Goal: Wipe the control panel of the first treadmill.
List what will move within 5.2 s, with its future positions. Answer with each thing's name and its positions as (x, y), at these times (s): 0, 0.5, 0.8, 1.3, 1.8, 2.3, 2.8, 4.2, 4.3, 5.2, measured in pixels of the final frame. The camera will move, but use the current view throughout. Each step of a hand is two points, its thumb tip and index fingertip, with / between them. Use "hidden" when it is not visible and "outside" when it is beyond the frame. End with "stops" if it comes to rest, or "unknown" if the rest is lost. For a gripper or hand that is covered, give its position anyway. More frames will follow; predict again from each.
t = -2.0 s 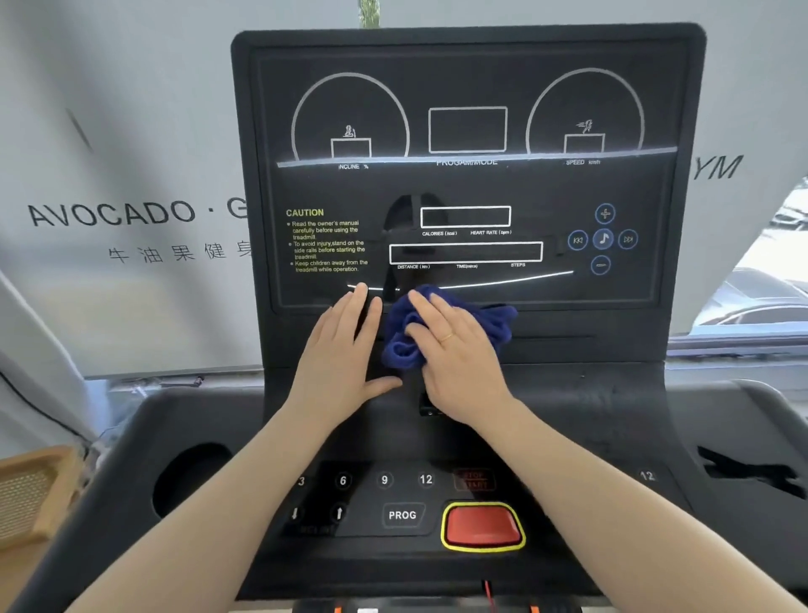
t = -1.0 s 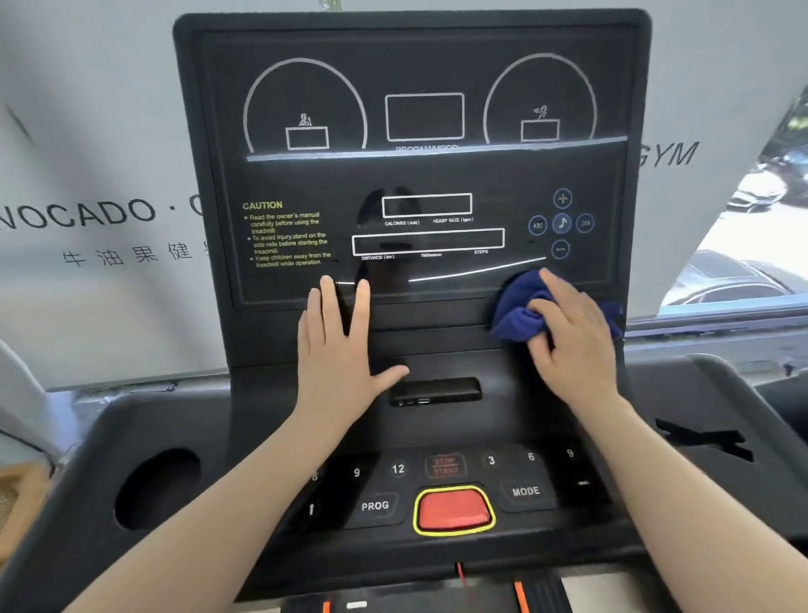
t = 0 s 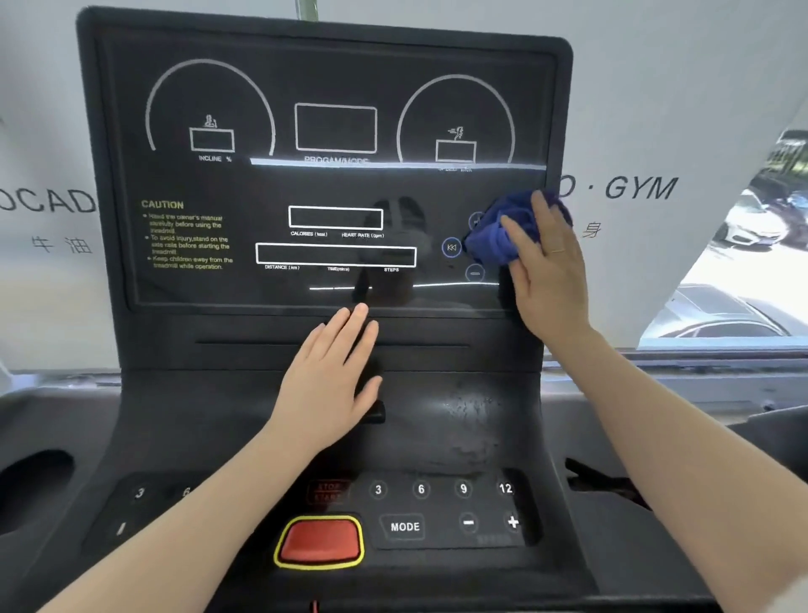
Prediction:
blue cleaning cloth: (515, 227) (503, 441) (495, 440) (462, 450) (479, 381) (371, 374) (366, 370) (234, 441) (231, 443) (295, 459)
left hand: (375, 373)/(365, 329) (386, 374)/(364, 329) (390, 378)/(365, 328) (372, 369)/(367, 325) (361, 376)/(370, 328) (243, 381)/(259, 344) (213, 367)/(248, 345) (157, 388)/(143, 342) (164, 398)/(143, 350) (190, 433)/(188, 384)
right hand: (517, 255)/(508, 220) (498, 461)/(470, 449) (486, 457)/(452, 436) (454, 473)/(419, 451) (468, 391)/(449, 369) (349, 361)/(332, 354) (359, 360)/(349, 356) (197, 446)/(218, 407) (188, 452)/(211, 410) (267, 484)/(290, 459)

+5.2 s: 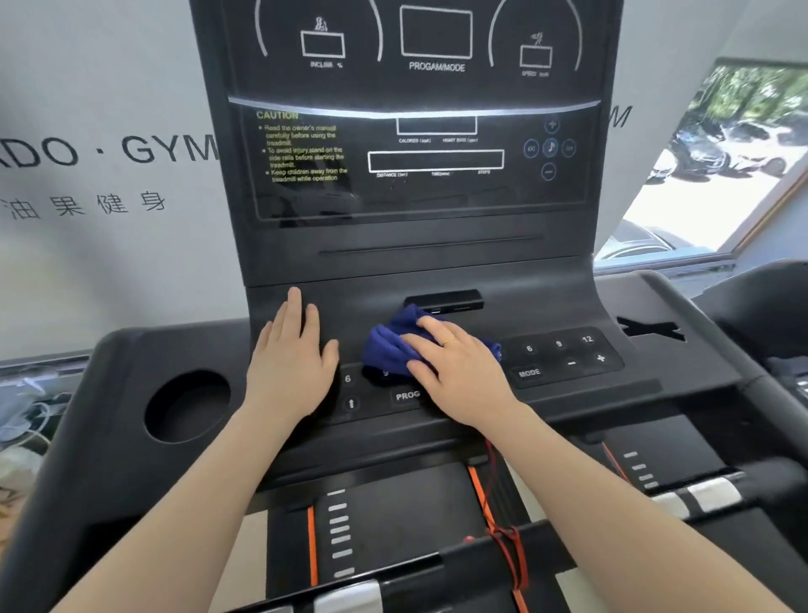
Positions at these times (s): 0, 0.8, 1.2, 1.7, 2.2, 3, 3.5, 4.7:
blue cleaning cloth: (424, 344) (560, 310) (502, 282) (557, 275) (568, 305) (589, 351) (559, 344) (385, 345)
left hand: (331, 335)/(309, 297) (427, 323)/(430, 283) (438, 323)/(430, 285) (437, 332)/(423, 294) (512, 354)/(454, 307) (534, 391)/(460, 299) (532, 393)/(466, 296) (246, 345)/(268, 350)
right hand: (413, 363)/(411, 349) (548, 325)/(541, 308) (484, 306)/(467, 280) (542, 297)/(532, 283) (550, 320)/(551, 324) (578, 383)/(581, 380) (527, 352)/(514, 321) (348, 354)/(355, 320)

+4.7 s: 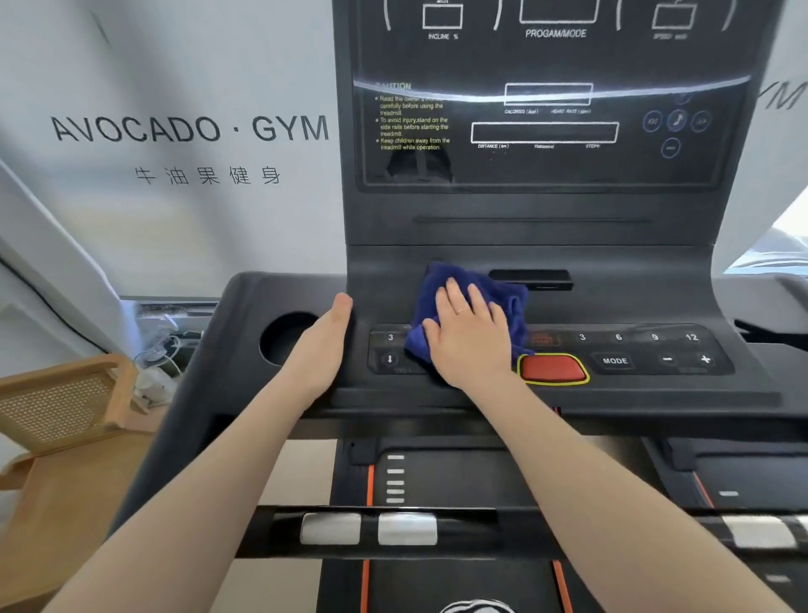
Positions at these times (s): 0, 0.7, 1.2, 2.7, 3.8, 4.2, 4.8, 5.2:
blue cleaning cloth: (465, 312) (394, 326) (436, 266) (604, 111) (501, 33) outside (529, 165) (645, 174)
left hand: (345, 291)/(359, 303) (331, 270)/(349, 290) (372, 219)/(355, 205) (406, 168)/(366, 132) (463, 129)/(426, 78) (531, 146)/(497, 96) (489, 201)/(453, 161) (548, 221)/(507, 186)
right hand: (429, 315)/(439, 286) (358, 338)/(358, 301) (430, 279)/(415, 252) (580, 134)/(596, 83) (463, 59)/outside (652, 19)/outside (487, 196)/(500, 140) (618, 196)/(608, 156)

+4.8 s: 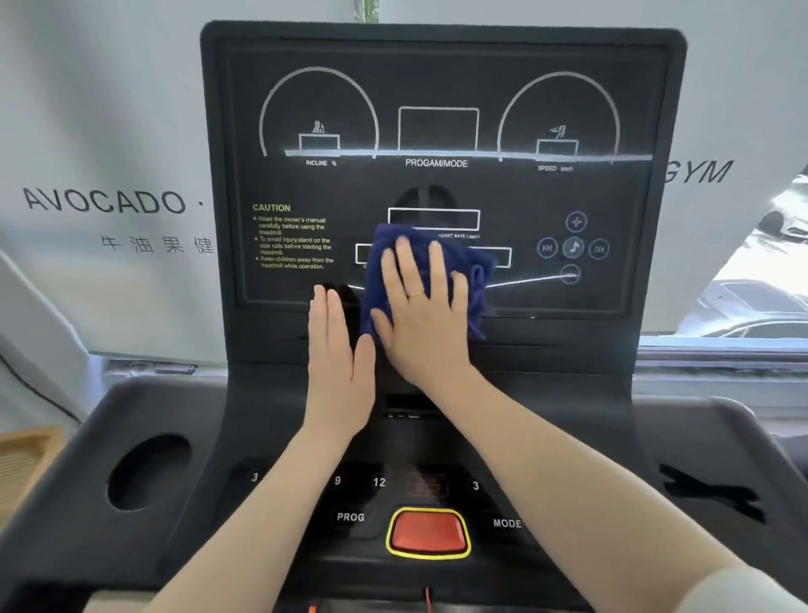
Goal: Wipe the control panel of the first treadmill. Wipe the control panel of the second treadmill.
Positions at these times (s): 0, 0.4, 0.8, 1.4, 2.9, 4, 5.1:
blue cleaning cloth: (424, 283) (548, 297) (617, 351) (391, 375) outside hidden hidden
left hand: (362, 331)/(329, 284) (428, 354)/(395, 307) (396, 373)/(384, 323) (341, 381)/(332, 330) outside unknown
right hand: (380, 313)/(394, 257) (521, 318)/(511, 275) (590, 366)/(615, 324) (371, 414)/(370, 383) outside unknown

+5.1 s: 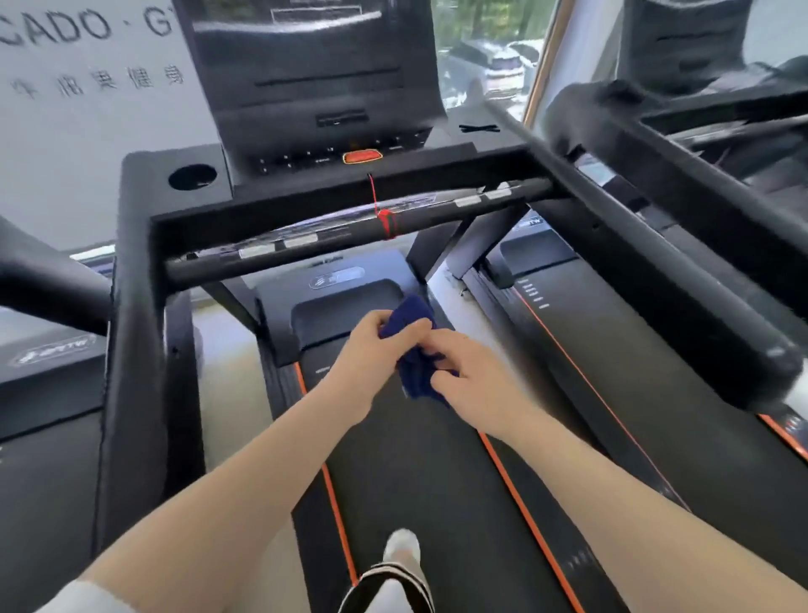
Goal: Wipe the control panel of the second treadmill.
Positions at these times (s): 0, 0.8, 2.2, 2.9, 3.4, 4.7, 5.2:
blue cleaning cloth: (418, 348) (349, 126) (271, 113) (219, 115) (314, 58) (250, 114) (262, 110)
left hand: (425, 318)/(418, 320) (328, 113)/(331, 114) (211, 134)/(213, 98) (204, 129)/(207, 103) (216, 111)/(198, 75) (203, 110)/(199, 75) (218, 114)/(196, 75)
right hand: (429, 372)/(398, 343) (343, 110)/(339, 102) (282, 135)/(263, 109) (236, 135)/(215, 115) (314, 75)/(308, 57) (259, 117)/(244, 127) (274, 122)/(249, 108)

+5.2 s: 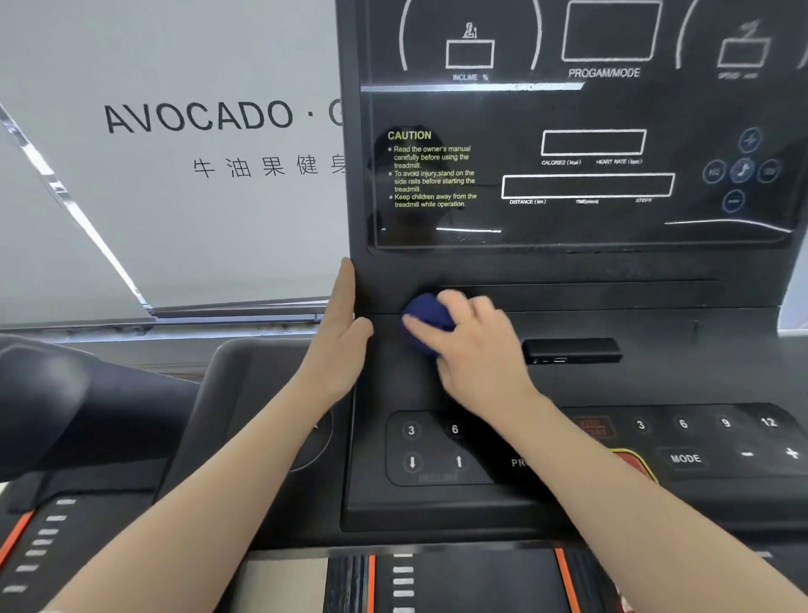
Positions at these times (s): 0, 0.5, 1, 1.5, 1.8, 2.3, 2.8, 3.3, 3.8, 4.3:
blue cleaning cloth: (433, 322) (493, 313) (497, 315) (402, 247) (567, 232) (522, 258) (538, 262) (664, 250) (750, 263) (769, 285)
left hand: (362, 326)/(346, 258) (414, 306)/(346, 259) (384, 302)/(344, 258) (348, 283)/(357, 254) (364, 300)/(347, 258) (397, 311)/(344, 258) (488, 342)/(462, 293) (485, 339)/(467, 278) (609, 337)/(581, 290) (607, 336)/(577, 290)
right hand: (449, 346)/(413, 315) (508, 336)/(474, 306) (514, 342)/(483, 308) (416, 285)/(389, 243) (559, 269)/(553, 216) (547, 285)/(506, 252) (544, 295)/(507, 254) (656, 292)/(628, 239) (761, 306)/(731, 249) (771, 338)/(753, 270)

